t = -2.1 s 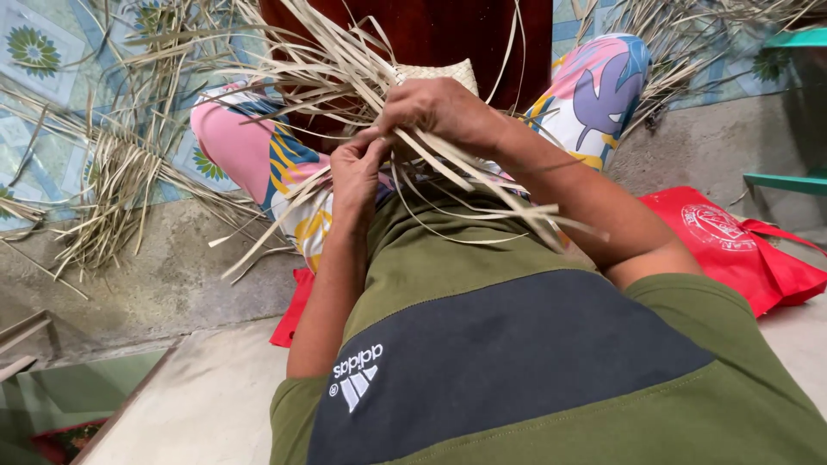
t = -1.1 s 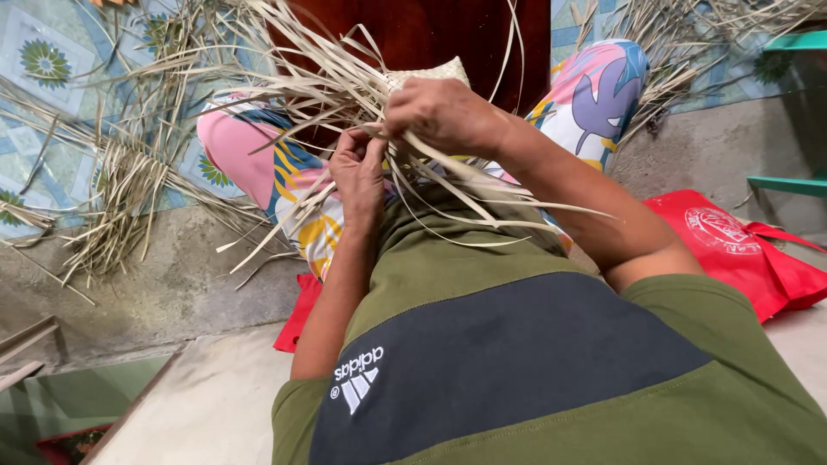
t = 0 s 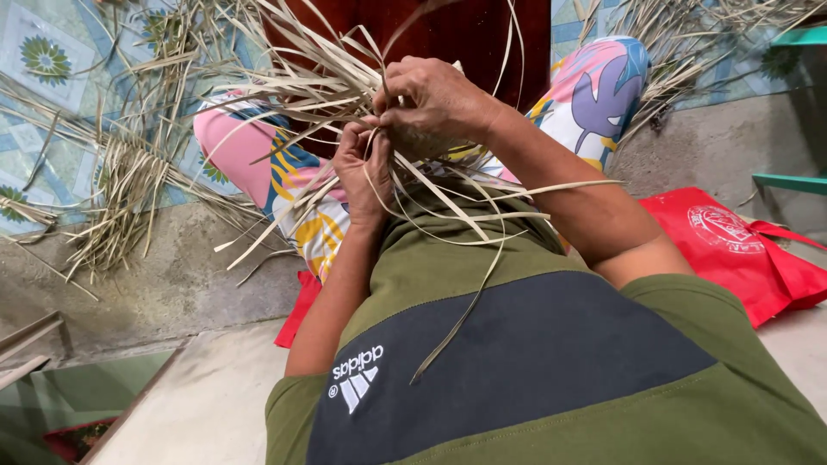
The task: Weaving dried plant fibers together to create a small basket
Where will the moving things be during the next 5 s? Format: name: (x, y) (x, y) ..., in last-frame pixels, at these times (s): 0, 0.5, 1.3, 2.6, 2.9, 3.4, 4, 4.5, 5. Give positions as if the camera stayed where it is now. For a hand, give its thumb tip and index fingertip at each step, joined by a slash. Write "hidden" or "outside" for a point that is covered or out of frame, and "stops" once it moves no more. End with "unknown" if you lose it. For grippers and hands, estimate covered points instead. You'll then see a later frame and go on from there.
partly woven straw basket: (416, 111) (418, 111) (411, 112) (415, 131) (419, 129) (417, 133) (418, 128) (420, 121) (419, 114)
left hand: (385, 130)/(379, 131) (395, 130)/(399, 137) (384, 123)/(386, 121) (405, 141)/(405, 136) (405, 144)/(407, 130) (400, 137)/(403, 131) (402, 137)/(404, 134) (387, 121)/(376, 156) (394, 115)/(395, 130)
right hand: (370, 125)/(378, 114) (405, 144)/(408, 145) (386, 125)/(388, 118) (363, 99)/(368, 100) (361, 84)/(373, 93) (364, 105)/(370, 104) (376, 108)/(372, 102) (373, 52)/(366, 56) (414, 202)/(407, 196)

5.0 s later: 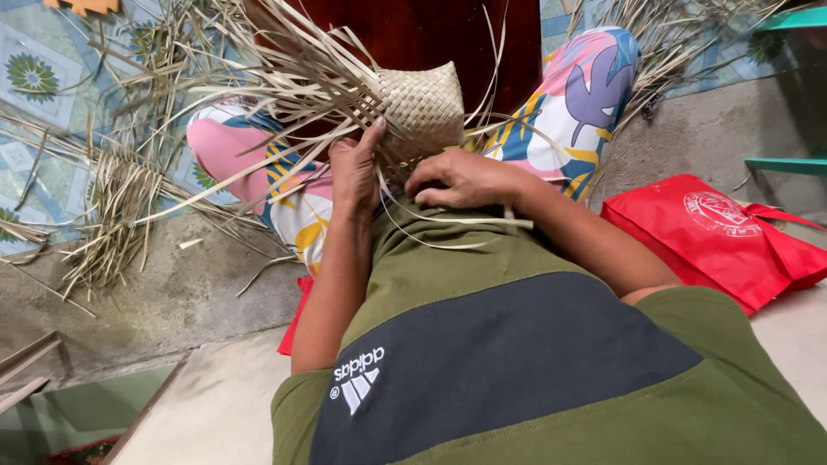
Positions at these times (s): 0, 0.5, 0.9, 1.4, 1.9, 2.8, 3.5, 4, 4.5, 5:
partly woven straw basket: (413, 111) (412, 109) (407, 110) (416, 117) (399, 109) (412, 121) (415, 139) (420, 141) (423, 145) (401, 136)
left hand: (389, 113)/(390, 128) (404, 127)/(405, 122) (393, 128)/(388, 123) (379, 124)/(369, 117) (363, 160)/(367, 157) (372, 153)/(376, 156) (383, 157)/(385, 147) (393, 159)/(394, 145) (386, 149)/(394, 147) (363, 143)/(357, 144)
right hand: (413, 199)/(406, 194) (436, 129)/(426, 105) (399, 118)/(387, 109) (329, 198)/(344, 188) (432, 117)/(402, 96) (370, 152)/(372, 152) (368, 149)/(372, 152) (377, 158)/(380, 162) (385, 137)/(384, 136) (366, 149)/(356, 130)

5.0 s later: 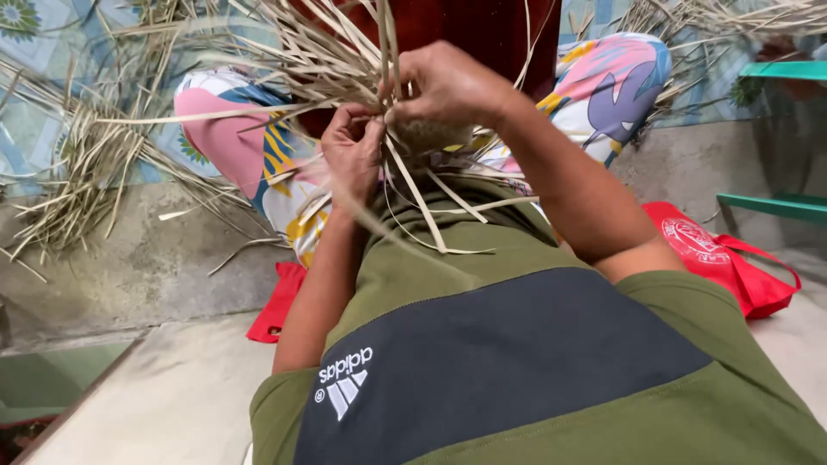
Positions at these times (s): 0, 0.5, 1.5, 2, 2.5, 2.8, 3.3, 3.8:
partly woven straw basket: (424, 111) (429, 90) (440, 84) (439, 80) (430, 86) (425, 74) outside hidden
left hand: (383, 113)/(377, 114) (396, 108)/(405, 113) (397, 99)/(398, 100) (413, 99)/(414, 114) (397, 91)/(393, 89) (389, 87)/(391, 83) outside unknown
right hand: (388, 118)/(381, 97) (404, 115)/(401, 120) (425, 127)/(413, 121) (392, 61)/(378, 54) (386, 74)/(392, 68) (412, 97)/(409, 102) (482, 109)/(458, 106) (542, 77)/(524, 63)

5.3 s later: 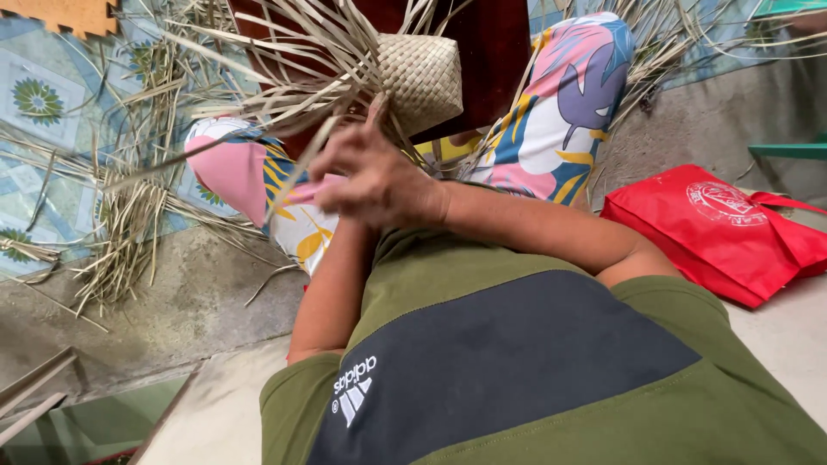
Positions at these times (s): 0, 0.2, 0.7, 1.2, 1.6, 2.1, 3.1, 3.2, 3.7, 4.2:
partly woven straw basket: (413, 80) (410, 77) (405, 71) (405, 77) (413, 78) (422, 81) (429, 79) (426, 80) (433, 73) (433, 76)
left hand: (349, 105)/(360, 107) (367, 101)/(368, 111) (350, 148)/(356, 145) (370, 123)/(374, 135) (383, 134)/(382, 132) (374, 132)/(387, 125) (395, 117)/(397, 114) (391, 114)/(392, 120) (393, 109)/(395, 108) (406, 111)/(403, 124)
right hand: (322, 206)/(318, 205) (348, 168)/(340, 158) (418, 90)/(403, 84) (407, 121)/(400, 96) (388, 127)/(379, 124) (371, 110)/(376, 110) (359, 92)/(364, 93) (359, 86)/(361, 80) (411, 132)/(399, 126) (374, 74)/(368, 71)

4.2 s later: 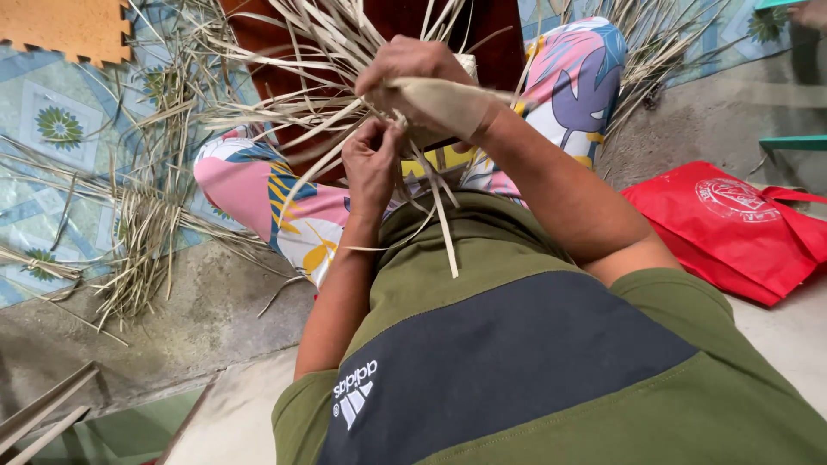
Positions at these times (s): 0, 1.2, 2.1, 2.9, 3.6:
left hand: (402, 127)/(400, 139) (397, 119)/(397, 117) (398, 114)/(407, 112) (400, 120)/(397, 122) (425, 123)/(416, 115)
right hand: (369, 95)/(363, 92) (370, 67)/(362, 62) (371, 73)/(367, 70) (410, 57)/(396, 66) (384, 71)/(381, 66)

